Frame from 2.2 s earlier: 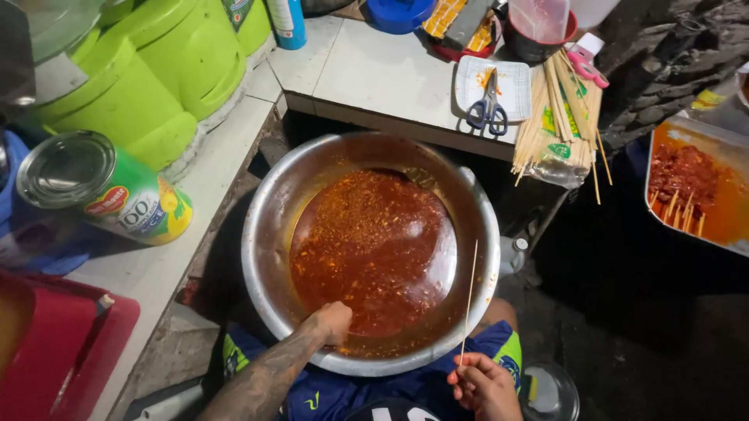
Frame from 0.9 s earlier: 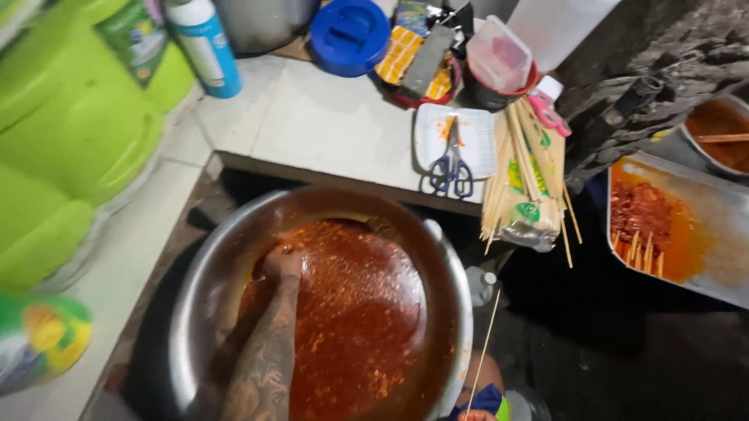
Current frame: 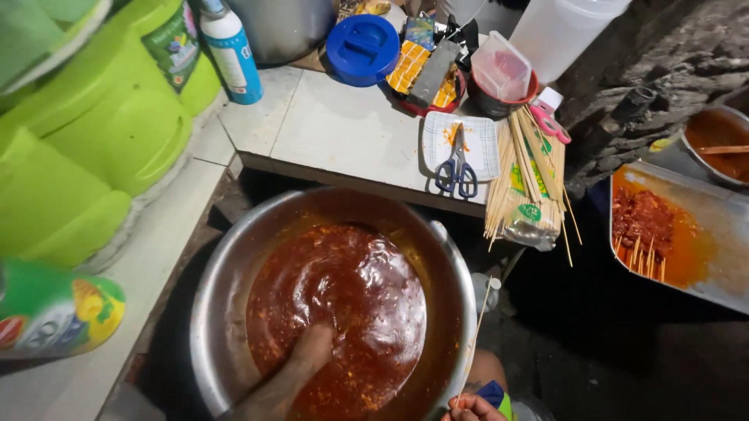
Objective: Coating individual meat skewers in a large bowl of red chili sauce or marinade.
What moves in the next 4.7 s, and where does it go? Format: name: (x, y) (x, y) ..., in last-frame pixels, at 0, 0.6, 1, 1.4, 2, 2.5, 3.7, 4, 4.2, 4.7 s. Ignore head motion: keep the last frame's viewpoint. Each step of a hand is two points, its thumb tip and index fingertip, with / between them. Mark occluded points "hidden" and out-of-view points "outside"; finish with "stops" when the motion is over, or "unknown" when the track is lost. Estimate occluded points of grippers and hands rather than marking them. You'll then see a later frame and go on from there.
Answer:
bamboo skewer: hidden (391, 381) (375, 397) (367, 393) (362, 397) (363, 403) (359, 405) (360, 405) (361, 409) (370, 400)
marinated meat piece: hidden (328, 347) (328, 350) (325, 349) (326, 344) (321, 347) (332, 353) (334, 358) (335, 361) (344, 348)
left hand: (330, 343)/(333, 352) (322, 340)/(332, 330) (314, 340)/(329, 330) (318, 334)/(329, 324) (330, 351)/(335, 332) (327, 350)/(328, 333) (327, 352)/(328, 340) (329, 356)/(327, 345) (332, 357)/(329, 348) (327, 351)/(335, 331)

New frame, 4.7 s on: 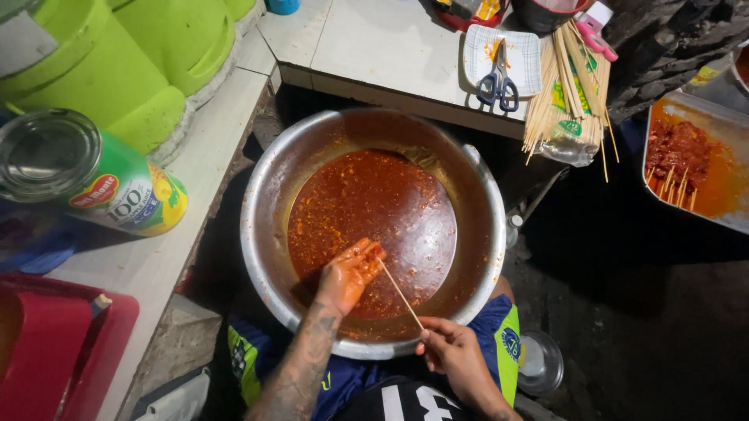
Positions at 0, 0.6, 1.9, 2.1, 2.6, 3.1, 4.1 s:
bamboo skewer: (401, 296) (401, 295) (397, 302) (398, 301) (397, 303) (394, 278) (455, 272)
marinated meat piece: (376, 254) (375, 252) (369, 257) (368, 255) (374, 259) (392, 270) (458, 283)
left hand: (361, 254)/(367, 241) (352, 261)/(356, 248) (371, 252)/(372, 249) (371, 248)/(373, 243) (379, 252)/(377, 249) (397, 265)/(399, 264) (416, 296)/(423, 301)
right hand: (423, 332)/(414, 322) (426, 332)/(416, 323) (416, 337)/(407, 329) (417, 336)/(408, 328) (417, 338)/(408, 330) (409, 313)/(400, 306) (464, 305)/(458, 291)

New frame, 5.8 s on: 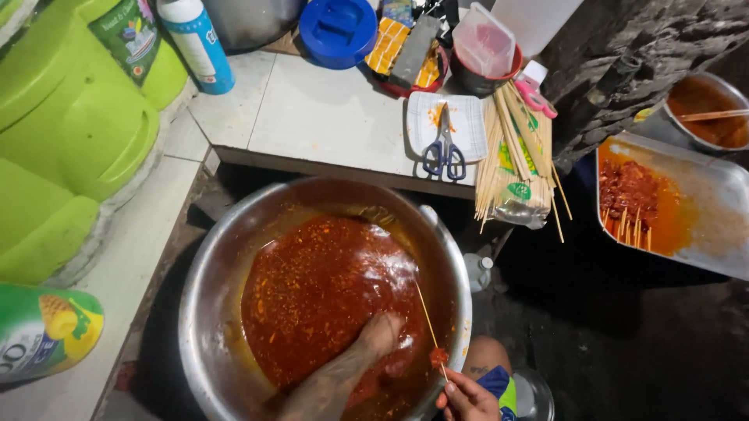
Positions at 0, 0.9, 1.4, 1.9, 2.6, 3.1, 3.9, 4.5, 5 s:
bamboo skewer: (431, 331) (358, 382) (355, 384) (353, 390) (356, 386) (353, 392) (346, 365) (338, 371) (335, 373)
marinated meat piece: (439, 357) (375, 402) (369, 402) (366, 405) (368, 401) (364, 408) hidden hidden hidden
marinated meat piece: hidden (315, 335) (318, 341) (324, 342) (322, 340) (322, 354) (352, 377) (348, 384) (349, 387)
left hand: (384, 335)/(394, 339) (308, 337)/(313, 323) (315, 336)/(316, 325) (311, 346)/(319, 331) (309, 343)/(310, 328) (321, 343)/(320, 336) (354, 385)/(354, 363) (354, 379)/(351, 373) (351, 378)/(353, 375)
right hand: (447, 386)/(442, 368) outside/(378, 414) outside/(373, 415) outside/(369, 419) outside/(372, 415) outside/(368, 420) (370, 412)/(364, 401) (363, 419)/(353, 408) (361, 419)/(352, 411)

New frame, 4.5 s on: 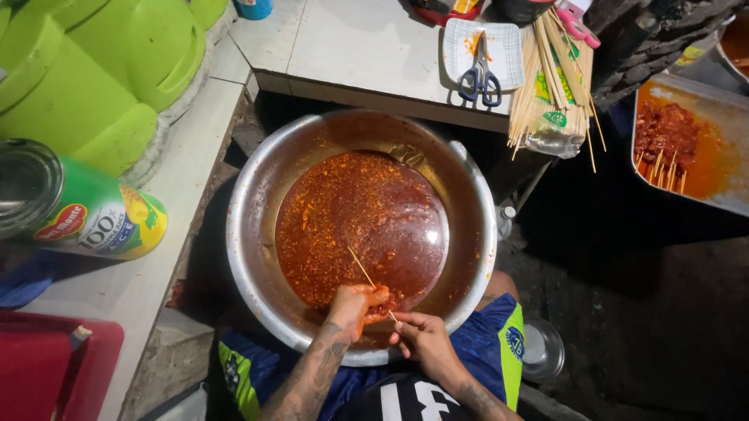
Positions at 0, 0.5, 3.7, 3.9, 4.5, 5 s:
bamboo skewer: (372, 284) (370, 286) hidden (415, 262) (409, 292) (399, 295)

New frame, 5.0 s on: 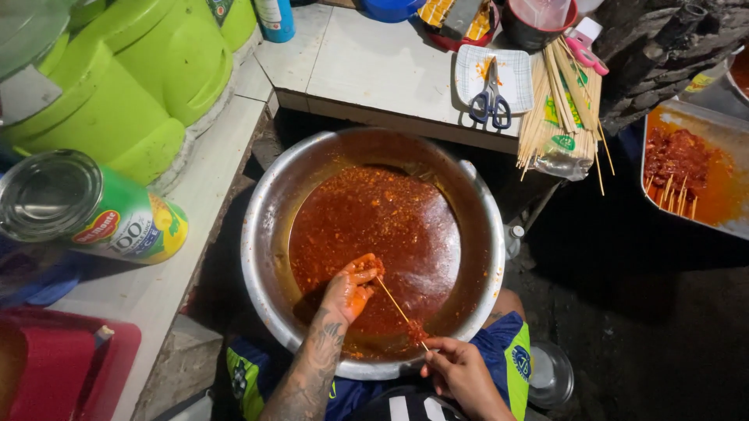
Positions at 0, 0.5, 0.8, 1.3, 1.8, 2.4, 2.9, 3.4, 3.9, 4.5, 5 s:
bamboo skewer: (403, 313) (404, 312) (404, 316) (407, 311) (403, 316) (404, 314) (404, 315) (405, 316) (401, 297) (403, 288) (426, 293)
marinated meat piece: (371, 268) (380, 270) (381, 276) (387, 273) (370, 272) (380, 273) (381, 277) (386, 281) (404, 303) hidden hidden
left hand: (376, 274)/(373, 256) (373, 268)/(374, 258) (374, 268)/(377, 264) (374, 275)/(379, 257) (356, 258)/(364, 255) (374, 265)/(376, 261) (377, 266)/(375, 259) (379, 270)/(378, 258) (411, 293)/(411, 286) (392, 280)/(376, 258) (333, 262)/(324, 274)
right hand: (425, 352)/(416, 345) (424, 351)/(418, 345) (424, 354)/(415, 346) (427, 351)/(418, 342) (427, 355)/(416, 347) (424, 354)/(417, 344) (424, 355)/(417, 344) (423, 357)/(416, 348) (416, 340)/(414, 332) (417, 335)/(415, 326) (436, 331)/(431, 322)

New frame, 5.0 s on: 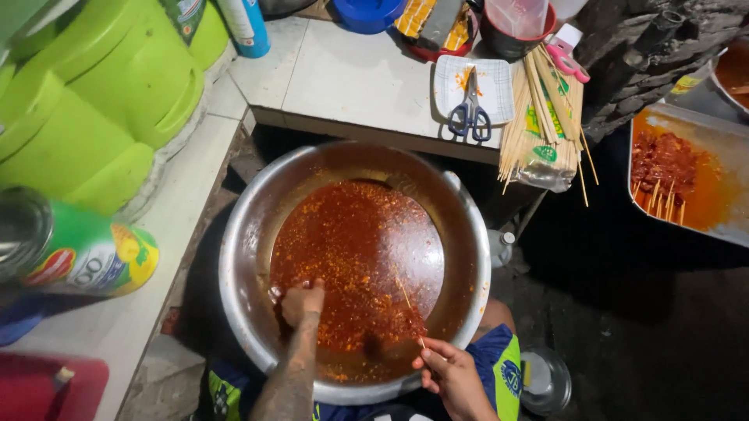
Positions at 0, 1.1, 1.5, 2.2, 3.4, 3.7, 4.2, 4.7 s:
bamboo skewer: (412, 312) (423, 307) (433, 313) (400, 339) (407, 336) (406, 337) (399, 337) (398, 341)
left hand: (318, 280)/(310, 292) (380, 339)/(387, 337) (383, 314)/(389, 308) (369, 288)/(370, 279) (372, 311)/(373, 280) (361, 289)/(362, 281) (372, 289)/(376, 278) (379, 291)/(379, 283)
right hand: (422, 352)/(418, 342) (433, 350)/(429, 341) (443, 358)/(438, 348) (426, 380)/(415, 373) (423, 375)/(418, 363) (426, 381)/(419, 371) (420, 379)/(413, 372) (415, 382)/(411, 377)

